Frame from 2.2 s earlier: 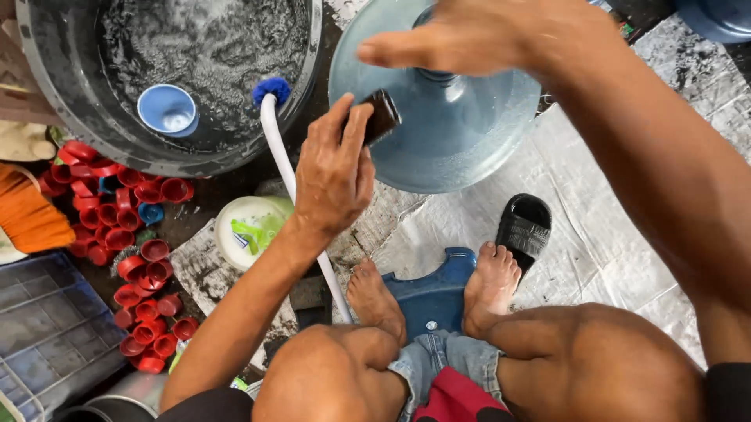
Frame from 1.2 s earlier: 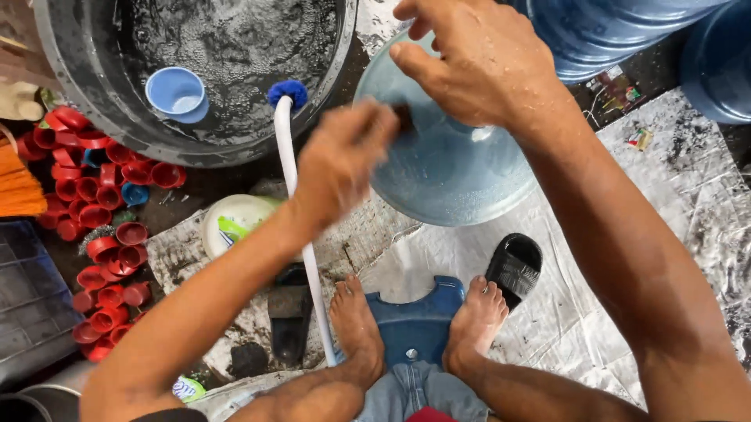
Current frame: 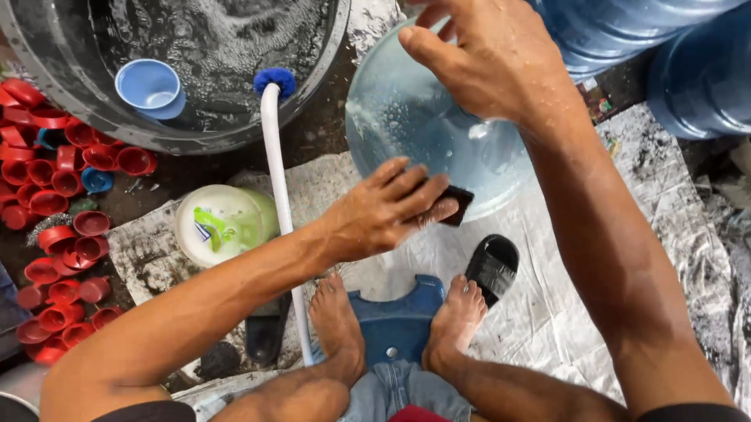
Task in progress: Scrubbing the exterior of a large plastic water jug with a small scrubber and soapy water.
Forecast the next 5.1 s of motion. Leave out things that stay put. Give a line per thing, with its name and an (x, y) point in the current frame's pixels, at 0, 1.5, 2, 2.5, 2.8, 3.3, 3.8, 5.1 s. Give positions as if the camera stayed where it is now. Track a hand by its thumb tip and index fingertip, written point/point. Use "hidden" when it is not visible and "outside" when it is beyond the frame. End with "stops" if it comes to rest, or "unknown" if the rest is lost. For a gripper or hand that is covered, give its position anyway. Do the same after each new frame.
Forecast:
small dark scrub brush: (453, 204) (386, 90) (353, 132) (408, 214) (396, 193) (397, 100) (430, 137) (398, 97)
left hand: (433, 210)/(456, 198) (371, 123)/(390, 102) (357, 155)/(343, 121) (406, 212)/(408, 186) (367, 205)/(388, 185) (380, 121)/(388, 98) (415, 147)/(427, 144) (380, 127)/(398, 102)
right hand: (410, 36)/(416, 14) (414, 39)/(444, 51) (416, 30)/(446, 46) (407, 37)/(426, 46) (401, 38)/(415, 40) (400, 41)/(417, 45) stops

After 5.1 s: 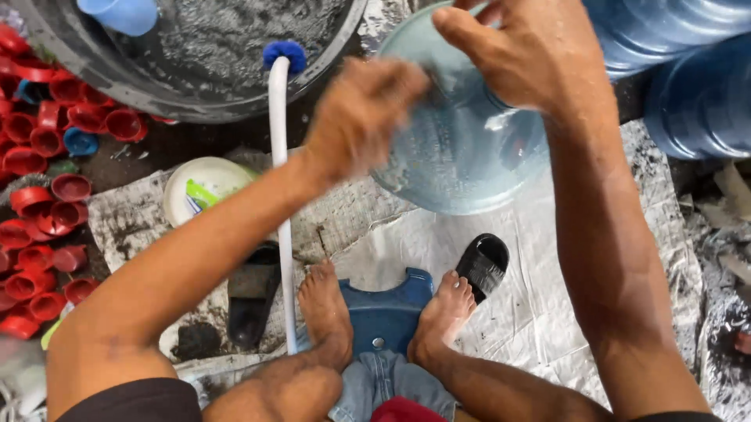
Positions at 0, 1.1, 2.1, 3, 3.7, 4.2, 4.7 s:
small dark scrub brush: (422, 80) (391, 57) outside outside (451, 65) (369, 50) (407, 30)
left hand: (399, 110)/(423, 84) (391, 92)/(406, 84) (412, 29)/(414, 14) (404, 29)/(424, 6) (421, 78)/(427, 55) (374, 73)/(365, 66) (403, 68)/(397, 15)

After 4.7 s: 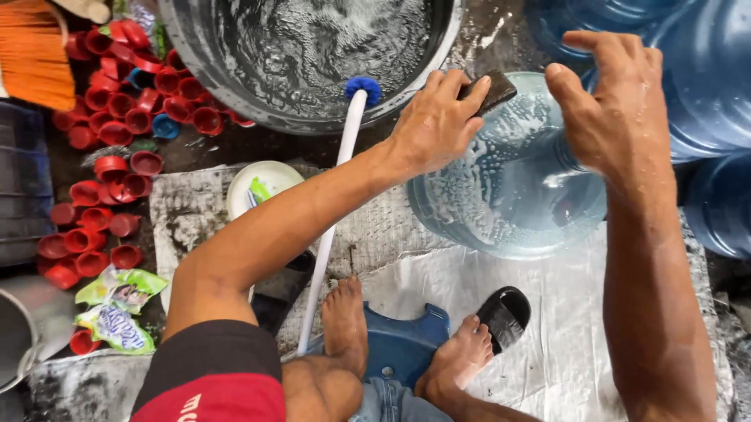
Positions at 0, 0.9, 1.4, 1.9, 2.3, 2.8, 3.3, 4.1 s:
small dark scrub brush: (490, 91) (271, 195) (280, 195) (334, 191) (427, 169) (525, 194) (528, 221) (537, 226)
large translucent pale blue water jug: (510, 166) hidden hidden (519, 160) (517, 161) (522, 166) (522, 166) (542, 164)
left hand: (479, 121)/(485, 78) (276, 211)/(267, 193) (285, 210)/(271, 190) (338, 205)/(325, 178) (422, 193)/(426, 157) (513, 221)/(523, 183) (577, 172)/(596, 150) (627, 141)/(643, 121)

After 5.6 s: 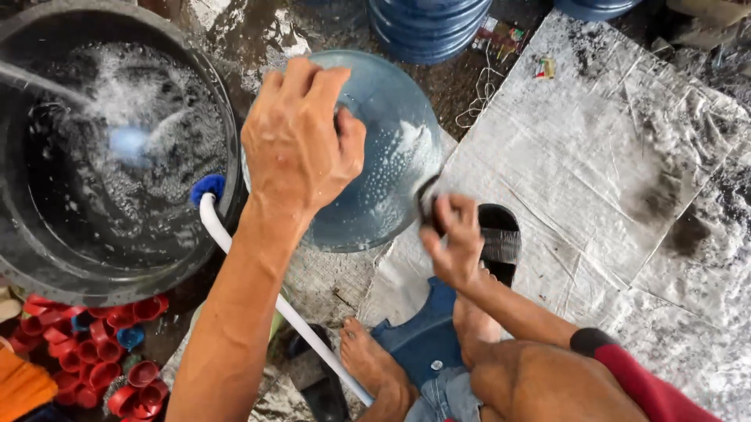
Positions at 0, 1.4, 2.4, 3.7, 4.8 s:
small dark scrub brush: (432, 206) (431, 104) (422, 135) (427, 140) (375, 79)
large translucent pale blue water jug: (346, 150) (341, 150) (329, 165) (324, 167) (338, 159)
left hand: (339, 111)/(340, 77) (348, 117)/(343, 82) (342, 125)/(337, 118) (343, 123)/(335, 121) (337, 105)/(313, 19)
right hand: (427, 224)/(439, 195) (432, 144)/(428, 107) (414, 155)/(419, 112) (415, 155)/(423, 114) (367, 102)/(357, 68)

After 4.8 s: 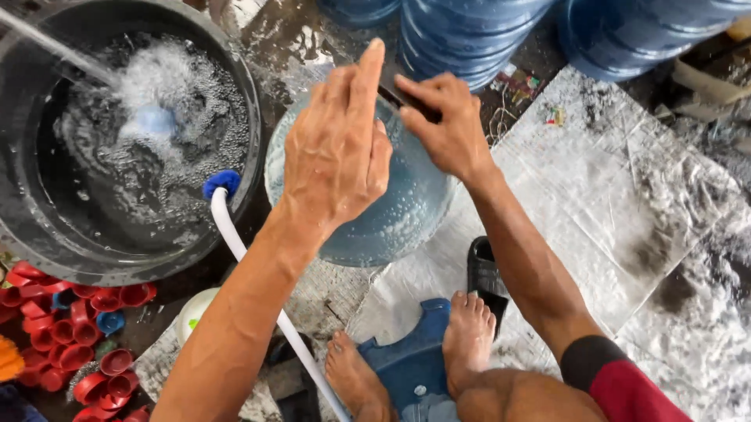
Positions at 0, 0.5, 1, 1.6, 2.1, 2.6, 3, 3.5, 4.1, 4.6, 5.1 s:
small dark scrub brush: (408, 102) (423, 84) (402, 230) (380, 254) (408, 206) (386, 216) (367, 228) (421, 204) (404, 253) (473, 168) (465, 169)
large translucent pale blue water jug: (361, 170) (384, 165) (390, 159) (364, 166) (356, 173) (352, 174) (342, 173) (339, 173) (345, 165) (359, 161) (374, 157)
left hand: (375, 120)/(371, 43) (375, 120)/(382, 54) (379, 122)/(392, 82) (380, 125)/(383, 102) (378, 126)/(378, 113) (383, 124)/(377, 114) (386, 120)/(377, 114) (391, 118)/(381, 114) (380, 119)/(372, 117) (376, 123)/(378, 102) (378, 128)/(385, 95)
right hand: (398, 121)/(393, 90) (421, 107)/(410, 75) (415, 234)/(402, 215) (401, 262)/(387, 246) (389, 235)/(375, 212) (367, 235)/(355, 226) (357, 243)/(340, 239) (407, 220)/(404, 191) (415, 257)/(413, 266) (471, 192)/(486, 163) (470, 190)/(479, 158)

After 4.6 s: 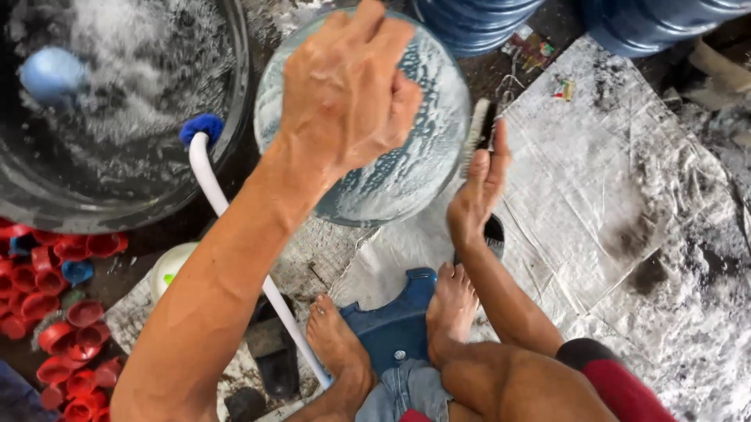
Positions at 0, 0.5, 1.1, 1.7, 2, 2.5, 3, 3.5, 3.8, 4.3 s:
small dark scrub brush: (481, 138) (473, 138) (463, 60) (418, 52) (416, 24) (413, 19) (410, 13) (406, 7) (418, 32) (454, 82)
large translucent pale blue water jug: (361, 117) (380, 114) (408, 112) (403, 115) (374, 121) (339, 139) (366, 130) (394, 126) (393, 122) (374, 131)
left hand: (385, 73)/(391, 47) (388, 78)/(399, 40) (389, 90)/(413, 48) (391, 95)/(410, 47) (390, 91)/(398, 41) (389, 71)/outside (392, 57)/outside (401, 71)/outside (394, 71)/(403, 33) (387, 75)/(389, 51)
right hand: (476, 164)/(494, 134) (476, 161)/(489, 127) (469, 64)/(469, 34) (424, 58)/(417, 21) (415, 38)/(409, 2) (356, 66)/(350, 53) (349, 32)/(352, 30) (408, 39)/outside (423, 63)/(406, 32) (438, 105)/(453, 65)

